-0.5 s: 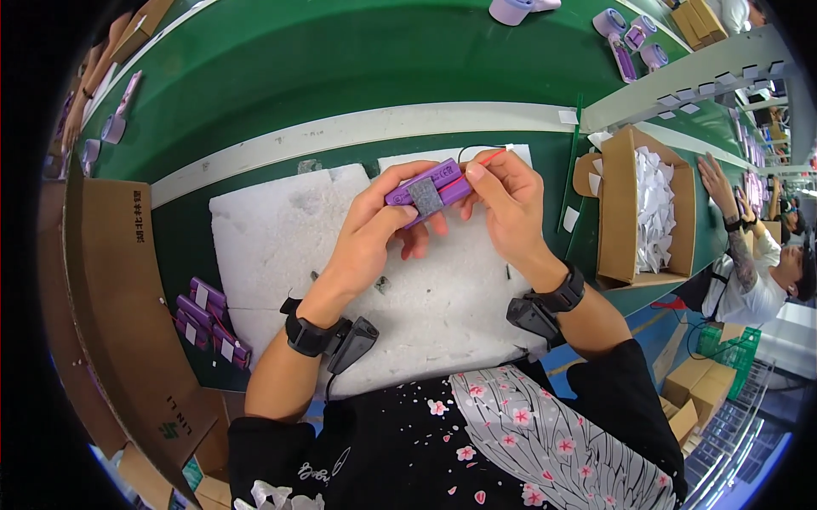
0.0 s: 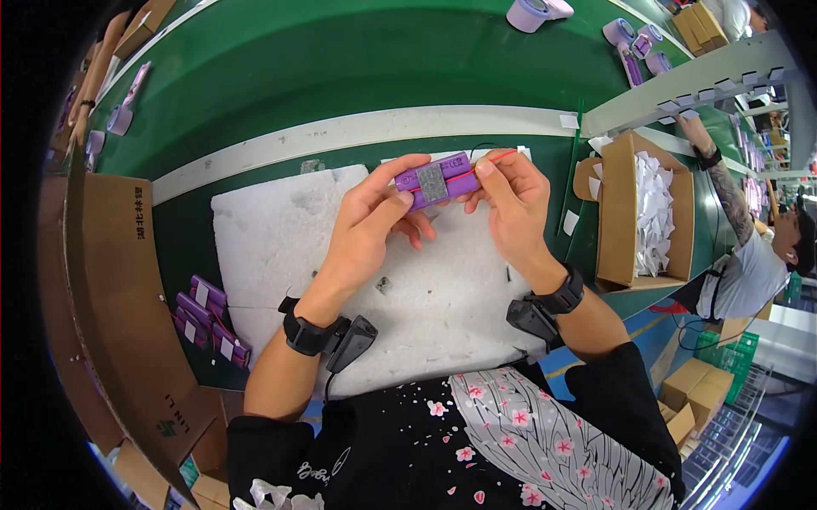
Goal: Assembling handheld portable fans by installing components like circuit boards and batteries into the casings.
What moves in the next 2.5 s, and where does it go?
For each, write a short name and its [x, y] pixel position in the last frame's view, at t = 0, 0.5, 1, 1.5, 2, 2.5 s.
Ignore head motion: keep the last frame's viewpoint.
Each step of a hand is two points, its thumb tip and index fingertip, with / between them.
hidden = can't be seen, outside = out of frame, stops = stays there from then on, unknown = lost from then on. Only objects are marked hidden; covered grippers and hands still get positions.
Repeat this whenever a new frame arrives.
purple battery pack with gray foam pad and wires: [437, 182] [433, 182] [428, 183] [436, 186] [446, 185] [473, 183]
left hand: [405, 196]/[425, 161] [403, 194]/[425, 160] [403, 192]/[424, 159] [410, 191]/[433, 163] [417, 190]/[438, 164] [449, 193]/[465, 166]
right hand: [484, 162]/[475, 162] [482, 167]/[472, 167] [477, 169]/[474, 148] [483, 175]/[477, 153] [482, 174]/[470, 153] [501, 172]/[486, 148]

